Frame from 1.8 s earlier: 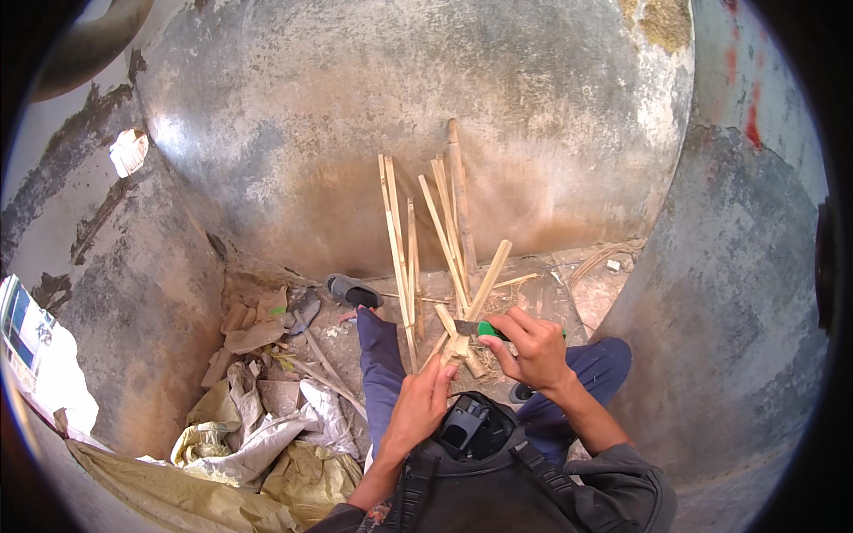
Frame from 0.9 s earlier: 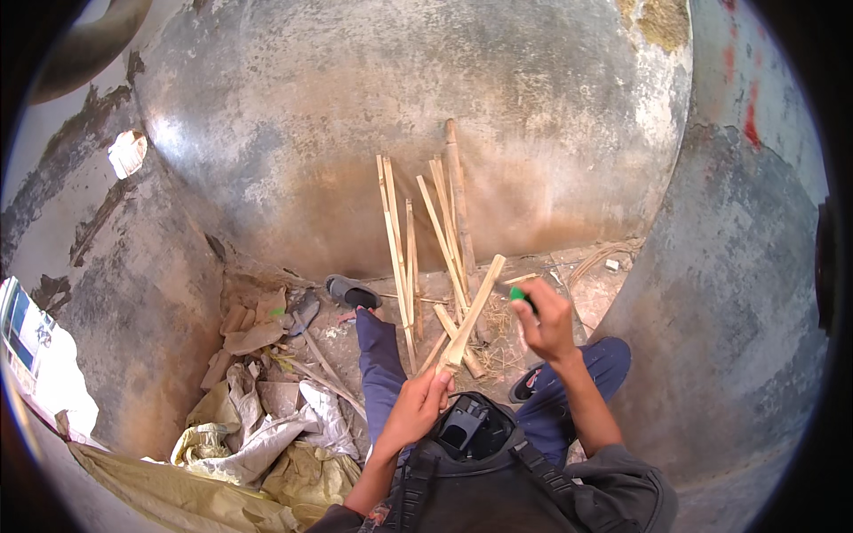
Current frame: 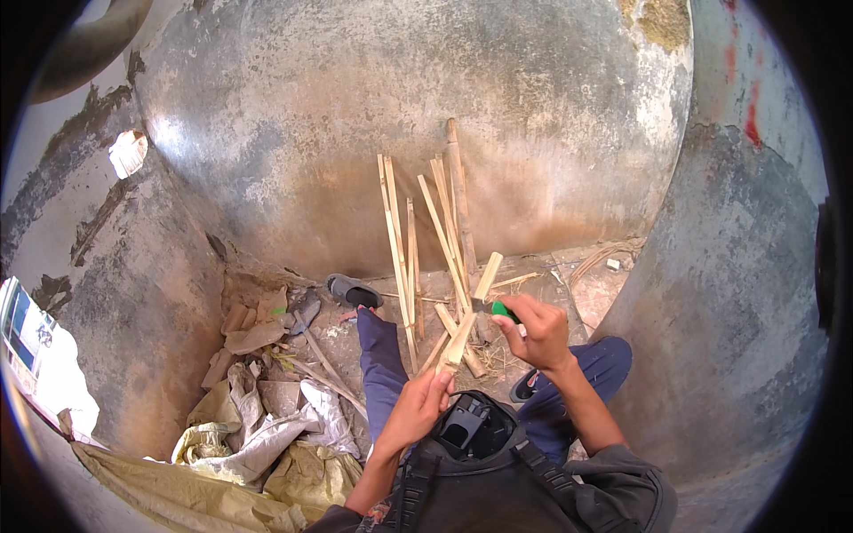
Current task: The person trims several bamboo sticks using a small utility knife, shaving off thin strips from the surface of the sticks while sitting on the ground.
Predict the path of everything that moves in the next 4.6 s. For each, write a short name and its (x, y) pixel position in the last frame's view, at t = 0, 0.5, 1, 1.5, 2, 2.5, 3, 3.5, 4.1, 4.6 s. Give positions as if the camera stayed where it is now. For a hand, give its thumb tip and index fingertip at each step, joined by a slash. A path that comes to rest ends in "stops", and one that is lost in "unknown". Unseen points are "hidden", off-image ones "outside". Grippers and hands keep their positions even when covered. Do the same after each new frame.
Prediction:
green utility knife: (501, 309) (534, 278) (523, 301) (527, 306) (535, 306) (519, 306) (475, 353) (487, 337) (487, 328) (546, 260)
flat split bamboo strip: (452, 357) (457, 363) (455, 372) (456, 377) (456, 377) (447, 369) (446, 364) (447, 357) (448, 356) (437, 372)
left hand: (445, 373)/(449, 390) (449, 378)/(452, 397) (440, 343)/(472, 355) (460, 345)/(468, 373) (486, 375)/(487, 361) (472, 370)/(465, 369) (464, 359)/(459, 356) (453, 354)/(454, 365) (457, 356)/(449, 361) (447, 368)/(449, 371)
right hand: (495, 317)/(502, 304) (526, 283)/(518, 276) (497, 300)/(485, 299) (499, 311)/(486, 308) (498, 313)/(490, 304) (506, 314)/(510, 303) (470, 362)/(475, 345) (479, 345)/(488, 329) (480, 337)/(487, 319) (544, 265)/(543, 264)

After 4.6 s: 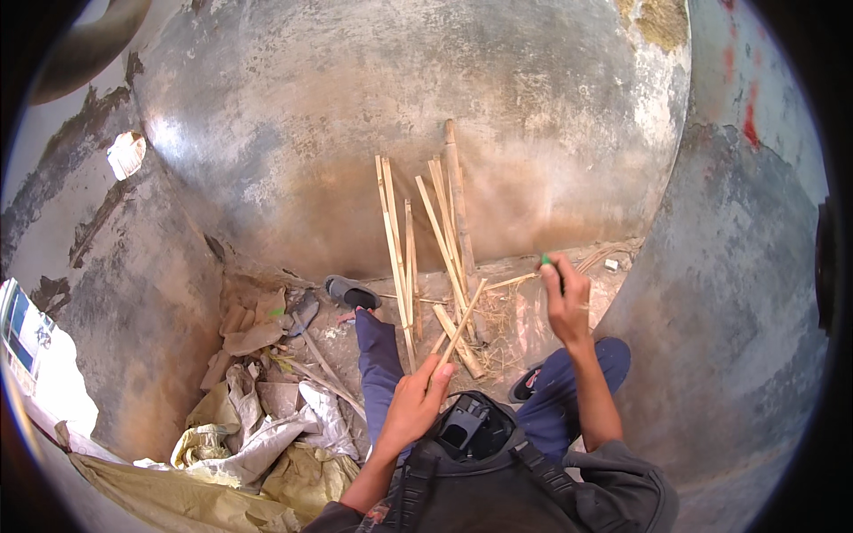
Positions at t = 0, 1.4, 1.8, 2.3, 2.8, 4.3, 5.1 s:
green utility knife: (546, 261) (485, 338) (590, 237) (492, 339) (481, 348) (536, 314) (517, 304)
flat split bamboo strip: (437, 373) (452, 363) (454, 388) (453, 363) (450, 363) (438, 375) (444, 380)
left hand: (447, 369)/(449, 372) (463, 360)/(451, 367) (466, 390)/(456, 397) (461, 364)/(466, 366) (462, 359)/(456, 368) (436, 349)/(451, 381) (443, 347)/(456, 379)
right hand: (544, 266)/(543, 265) (475, 347)/(485, 329) (577, 243)/(579, 244) (482, 348)/(490, 332) (473, 357)/(481, 342) (528, 327)/(538, 314) (485, 307)/(479, 306)

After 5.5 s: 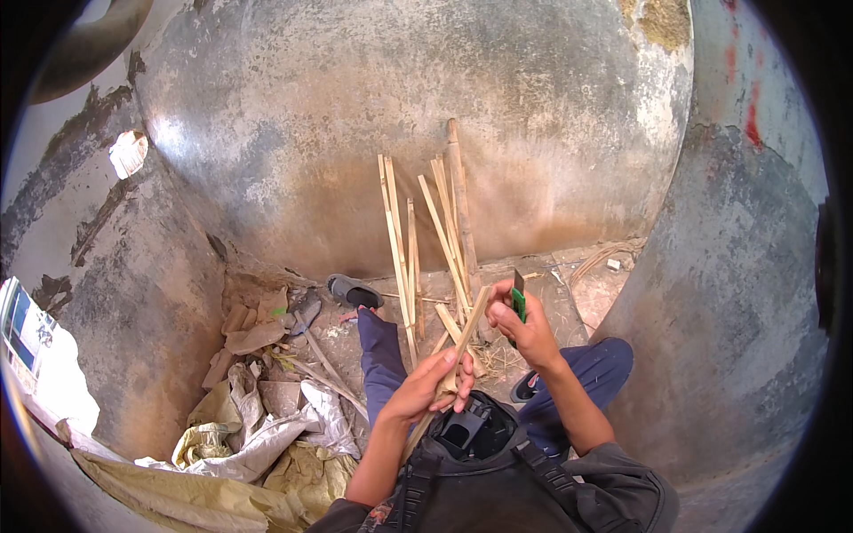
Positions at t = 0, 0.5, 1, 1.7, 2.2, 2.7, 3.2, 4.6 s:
green utility knife: (517, 304) (481, 345) (477, 347) (520, 296) (512, 278) (498, 229) (490, 235) (478, 244)
flat split bamboo strip: (448, 380) (445, 367) (445, 366) (418, 353) (430, 346) (423, 347) (430, 358) (431, 352)
left hand: (449, 348)/(467, 370) (449, 351)/(465, 365) (452, 356)/(461, 366) (421, 320)/(435, 345) (436, 317)/(443, 341) (435, 316)/(441, 332) (441, 323)/(449, 342) (430, 320)/(452, 343)
right hand: (494, 307)/(487, 306) (474, 354)/(479, 336) (471, 357)/(476, 339) (511, 289)/(499, 291) (496, 276)/(487, 272) (486, 231)/(485, 237) (474, 238)/(491, 230) (468, 246)/(479, 240)

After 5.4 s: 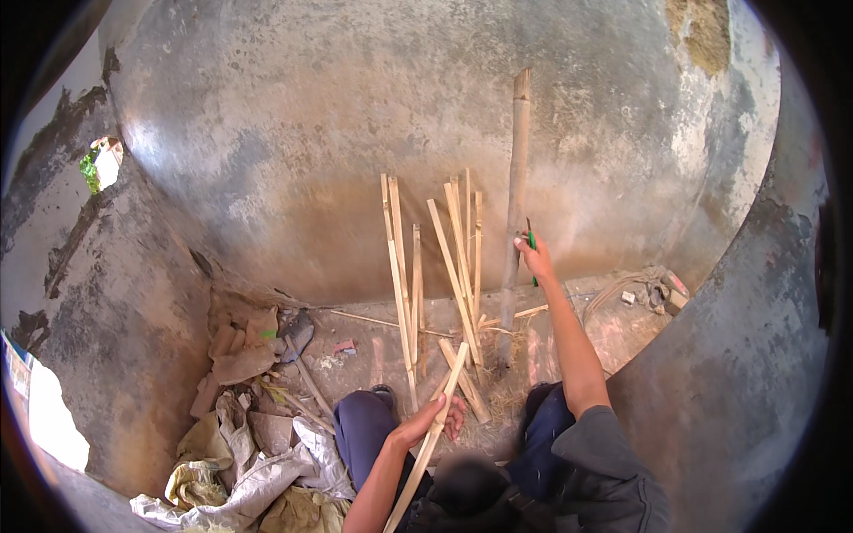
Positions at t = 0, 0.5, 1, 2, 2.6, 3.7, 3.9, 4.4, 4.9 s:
green utility knife: (532, 243) (528, 246) (504, 261) (520, 257) (512, 276) (508, 288) (501, 290) stops
thick brown bamboo pole: (514, 229) (513, 217) (484, 232) (501, 233) (499, 253) (495, 266) (495, 265) (489, 265) (484, 264)
left hand: (439, 391)/(462, 411) (428, 388)/(454, 407) (434, 390)/(455, 405) (440, 391)/(458, 411) (440, 392)/(457, 412) (440, 393)/(459, 413) (439, 394)/(456, 412) (441, 395)/(458, 412) (434, 408)/(456, 423)
right hand: (512, 241)/(516, 233) (510, 241)/(512, 231) (476, 266)/(490, 253) (491, 261)/(504, 249) (489, 280)/(502, 273) (497, 296)/(511, 282) (489, 299)/(502, 281) (486, 304)/(496, 282) (488, 293)/(498, 282)

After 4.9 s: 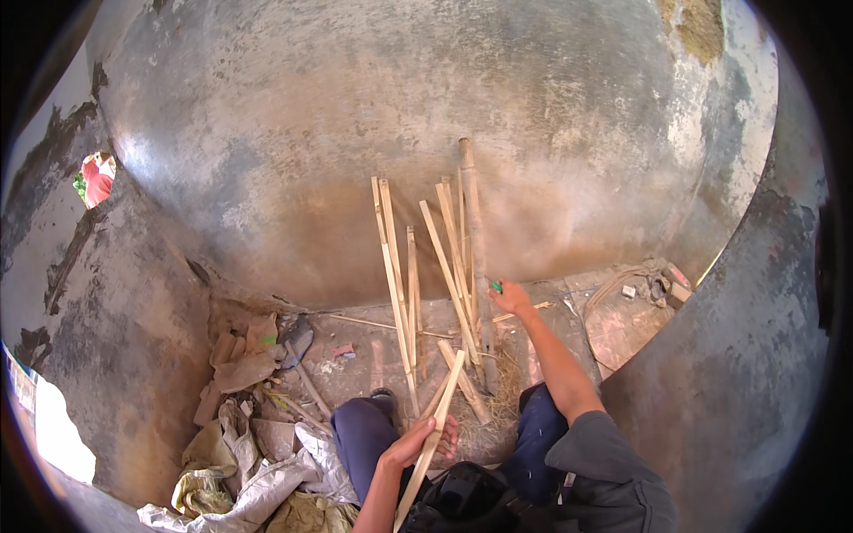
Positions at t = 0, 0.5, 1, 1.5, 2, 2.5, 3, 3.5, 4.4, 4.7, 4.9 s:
green utility knife: (496, 286) (504, 273) (525, 314) (516, 318) (501, 314) (470, 362) (471, 366) (472, 361) (469, 375) stops
flat split bamboo strip: (435, 430) (436, 414) (456, 401) (451, 407) (440, 393) (442, 385) (443, 382) (444, 381) (440, 394) stops
left hand: (434, 412)/(456, 426) (450, 409)/(440, 431) (454, 394)/(473, 417) (456, 368)/(486, 392) (452, 366)/(475, 378) (451, 373)/(455, 393) (453, 372)/(455, 394) (453, 370)/(463, 384) (444, 385)/(455, 405) (449, 384)/(455, 397) (449, 380)/(454, 401)
right hand: (489, 292)/(499, 280) (505, 278)/(503, 277) (491, 322)/(490, 318) (483, 330)/(479, 327) (497, 326)/(494, 314) (467, 374)/(468, 355) (467, 376)/(472, 358) (470, 370)/(474, 355) (465, 382)/(468, 368) stops

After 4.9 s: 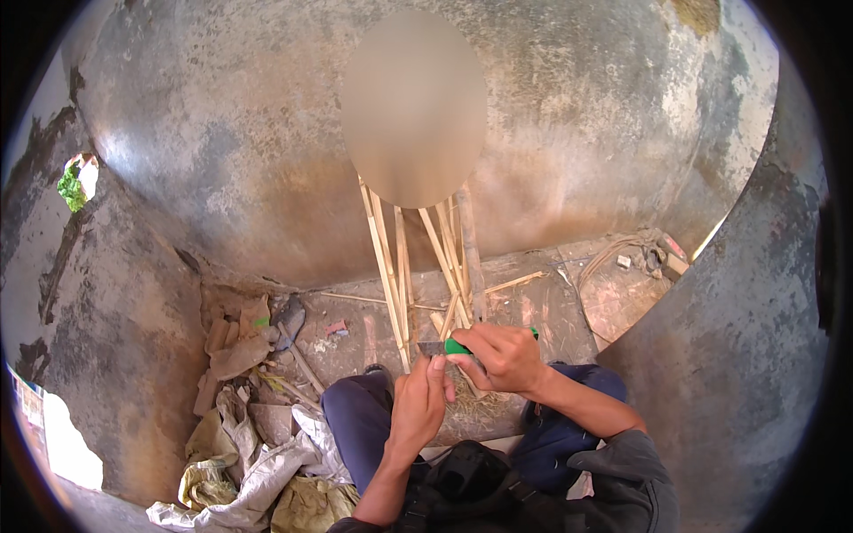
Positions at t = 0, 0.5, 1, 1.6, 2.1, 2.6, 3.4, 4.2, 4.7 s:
green utility knife: (456, 346) (464, 338) (512, 276) (463, 357) (466, 354) (500, 299) (466, 366) (468, 356) (572, 231)
flat split bamboo strip: (433, 366) (435, 362) (420, 378) (432, 381) (435, 378) (437, 377) (439, 382) (440, 376) (451, 423)
left hand: (438, 357)/(444, 379) (442, 354)/(444, 372) (430, 366)/(437, 379) (451, 371)/(440, 378) (454, 365)/(450, 368) (457, 377)/(452, 393) (459, 374)/(444, 370) (458, 366)/(445, 380) (465, 405)/(457, 418)
right hand: (452, 356)/(458, 339) (458, 347)/(465, 329) (508, 281)/(512, 273) (458, 367)/(459, 349) (459, 367)/(461, 348) (499, 295)/(506, 284) (460, 378)/(464, 358) (461, 366)/(468, 349) (559, 243)/(562, 239)

